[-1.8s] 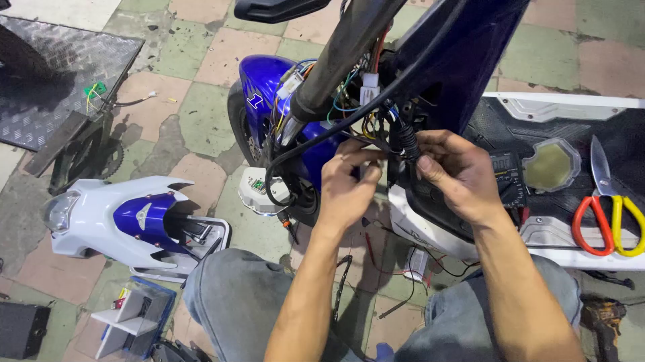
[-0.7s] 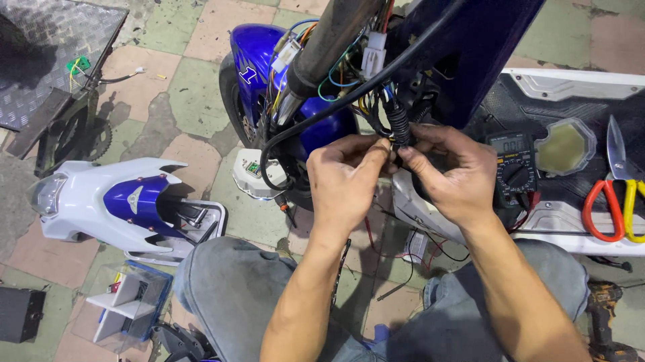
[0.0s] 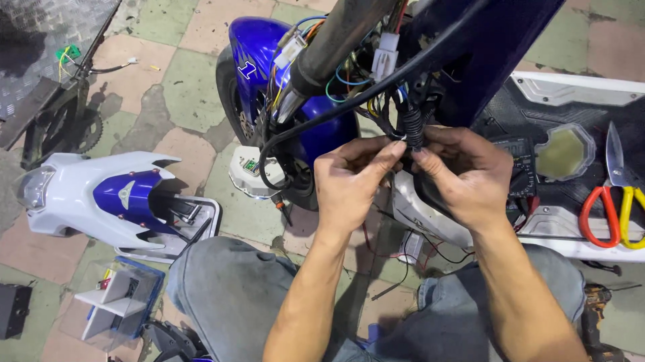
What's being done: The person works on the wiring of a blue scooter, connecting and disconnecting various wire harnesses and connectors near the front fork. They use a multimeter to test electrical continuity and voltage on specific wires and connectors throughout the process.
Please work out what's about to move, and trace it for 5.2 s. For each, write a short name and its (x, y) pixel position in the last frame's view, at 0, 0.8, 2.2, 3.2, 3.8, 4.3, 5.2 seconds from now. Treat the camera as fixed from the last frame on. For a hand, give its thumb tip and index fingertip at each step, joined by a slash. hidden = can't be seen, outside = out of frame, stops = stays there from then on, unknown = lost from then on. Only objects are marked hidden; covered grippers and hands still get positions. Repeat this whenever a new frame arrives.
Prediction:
black ribbed wiring harness: (412, 126) (426, 118) (423, 122) (423, 125) (427, 129) (430, 98) (436, 94)
left hand: (400, 146)/(392, 143) (388, 145)/(392, 135) (450, 254)/(453, 252) (397, 165)/(397, 156) (376, 140)/(386, 132) (404, 137)/(397, 119) (399, 145)/(395, 148)
right hand: (413, 150)/(424, 130) (435, 139)/(442, 117) (428, 152)/(435, 128) (431, 149)/(435, 154) (432, 161)/(427, 162) (435, 112)/(437, 84) (446, 108)/(435, 95)

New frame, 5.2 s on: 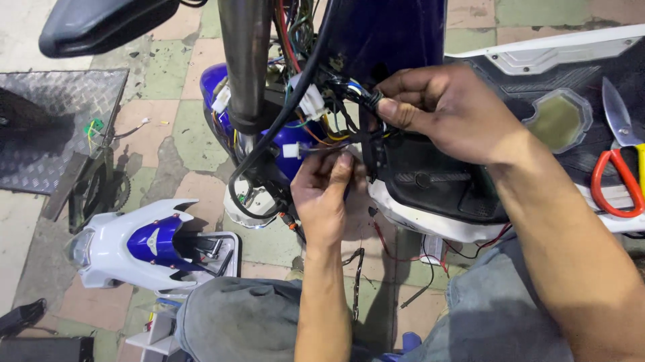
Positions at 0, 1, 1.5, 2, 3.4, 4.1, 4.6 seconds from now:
speedometer with white housing: (250, 204) (250, 204) (250, 204) (250, 204) (225, 254) (230, 245) (228, 234)
black ribbed wiring harness: (371, 100) (369, 106) (382, 101) (379, 113) (351, 92) (374, 90) (389, 89)
left hand: (349, 155)/(348, 158) (376, 156)/(366, 144) (391, 141)/(381, 138) (351, 177)/(347, 169) (239, 261)/(183, 284) (252, 241)/(189, 268) (246, 233)/(189, 252)
right hand: (381, 111)/(371, 100) (385, 116)/(379, 100) (392, 131)/(398, 108) (390, 138)/(396, 113) (366, 118)/(374, 110) (393, 130)/(401, 96) (410, 135)/(416, 111)

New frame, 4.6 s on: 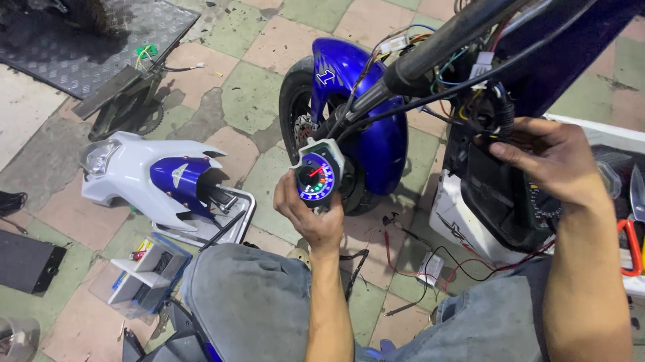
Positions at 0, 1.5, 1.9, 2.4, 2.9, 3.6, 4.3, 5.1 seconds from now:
speedometer with white housing: (317, 175) (309, 163) stops
black ribbed wiring harness: (501, 106) hidden (465, 110) stops
black octagonal bezel: hidden hidden hidden (397, 54) (397, 54) (397, 54) (397, 54) (418, 72)
short red jumper wire: hidden hidden (452, 278) (375, 280) (384, 263) (396, 228) (397, 230) (428, 226)
left hand: (326, 182)/(289, 175) (372, 240)/(359, 234) (457, 271)/(453, 264) (262, 214)/(280, 190) (307, 86)/(311, 86) (350, 76)/(356, 71) (351, 64)/(355, 63) (404, 78)/(420, 42)
right hand: (494, 150)/(505, 134) (577, 306)/(574, 272) (454, 276)/(433, 256) (387, 273)/(380, 271) (421, 216)/(411, 224) (406, 219)/(395, 227) (403, 218)/(392, 227) (434, 220)/(426, 228)

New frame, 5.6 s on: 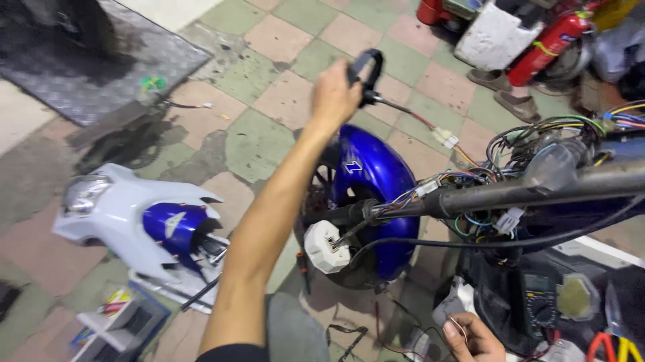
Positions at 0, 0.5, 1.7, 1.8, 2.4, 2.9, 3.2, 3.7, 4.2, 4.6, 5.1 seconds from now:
black octagonal bezel: (365, 75) (324, 304) (393, 318) (393, 315) (394, 277) stops
cream multi-pin connector: (445, 138) (428, 203) (432, 230) (437, 232) (425, 217) (424, 209) stops
red multimeter probe: (378, 312) (378, 312) (378, 312) (378, 312) (378, 312) (378, 312) (378, 312) outside (375, 351) (422, 314) (390, 304)
black multimeter probe: hidden hidden hidden hidden hidden hidden hidden hidden (423, 360) (447, 310) (460, 314)
short red jumper wire: (459, 328) (420, 268) (442, 285) (442, 284) (544, 305) (599, 316) stops
left hand: (355, 84)/(350, 73) outside/(335, 329) (448, 236)/(448, 224) (454, 238)/(459, 227) (441, 245)/(435, 220) outside outside outside outside outside (389, 292)/(379, 297)
right hand: (445, 325)/(446, 328) (427, 248)/(409, 221) (423, 272)/(412, 268) (421, 271)/(410, 268) outside outside outside outside outside/(484, 359) (456, 319)/(453, 339) (429, 300)/(426, 332)

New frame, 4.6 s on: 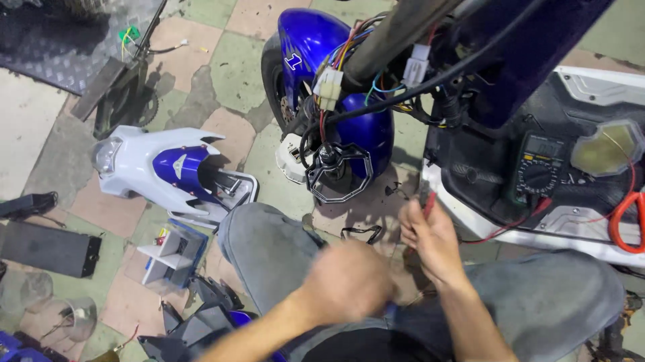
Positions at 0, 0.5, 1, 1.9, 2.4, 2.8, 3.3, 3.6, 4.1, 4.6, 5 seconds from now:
red multimeter probe: (429, 206) (397, 202) (453, 221) (446, 177) (437, 176) (447, 151) (488, 177) (458, 197) (365, 88) (364, 93) (361, 76)
black multimeter probe: (422, 196) (433, 196) (444, 196) (462, 149) (454, 144) (450, 143) (413, 149) (413, 149) (413, 149) (413, 149) hidden
left hand: (393, 279)/(382, 290) (356, 189)/(349, 195) (331, 216)/(317, 196) (460, 78)/(434, 106) (466, 69)/(445, 120) (464, 77)/(454, 107) (336, 116)/(324, 106) (335, 89)/(314, 65) (332, 94)/(314, 60) (334, 96)/(331, 71) (338, 95)/(335, 71)
right hand: (411, 202)/(413, 222) (381, 187)/(379, 219) (443, 212)/(423, 200) (455, 163)/(441, 161) (449, 158)/(435, 159) (451, 149)/(437, 162) (496, 156)/(458, 147) (472, 203)/(450, 197) (372, 59)/(377, 62) (381, 55)/(361, 46) (368, 67)/(367, 67)

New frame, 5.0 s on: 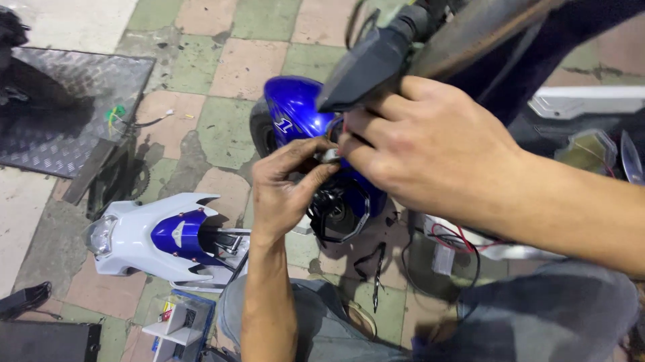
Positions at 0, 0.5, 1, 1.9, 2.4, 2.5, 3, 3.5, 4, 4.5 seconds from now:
red multimeter probe: (346, 129) hidden hidden hidden hidden hidden hidden hidden (436, 170) (612, 189)
left hand: (337, 164)/(331, 144) (335, 164)/(329, 147) (336, 164)/(328, 145) (336, 166)/(328, 148) (337, 165)/(326, 146) (338, 166)/(326, 147) (337, 166)/(326, 148) (337, 167)/(327, 149) (335, 165)/(324, 139) (342, 226)/(346, 249)
right hand: (365, 144)/(363, 144) (357, 136)/(383, 158) (347, 143)/(370, 155) (351, 145)/(369, 147) (351, 144)/(365, 143) (352, 149)/(367, 148) (353, 144)/(371, 148) (353, 146)/(370, 147) (504, 192)/(463, 158) (589, 185)/(616, 195)

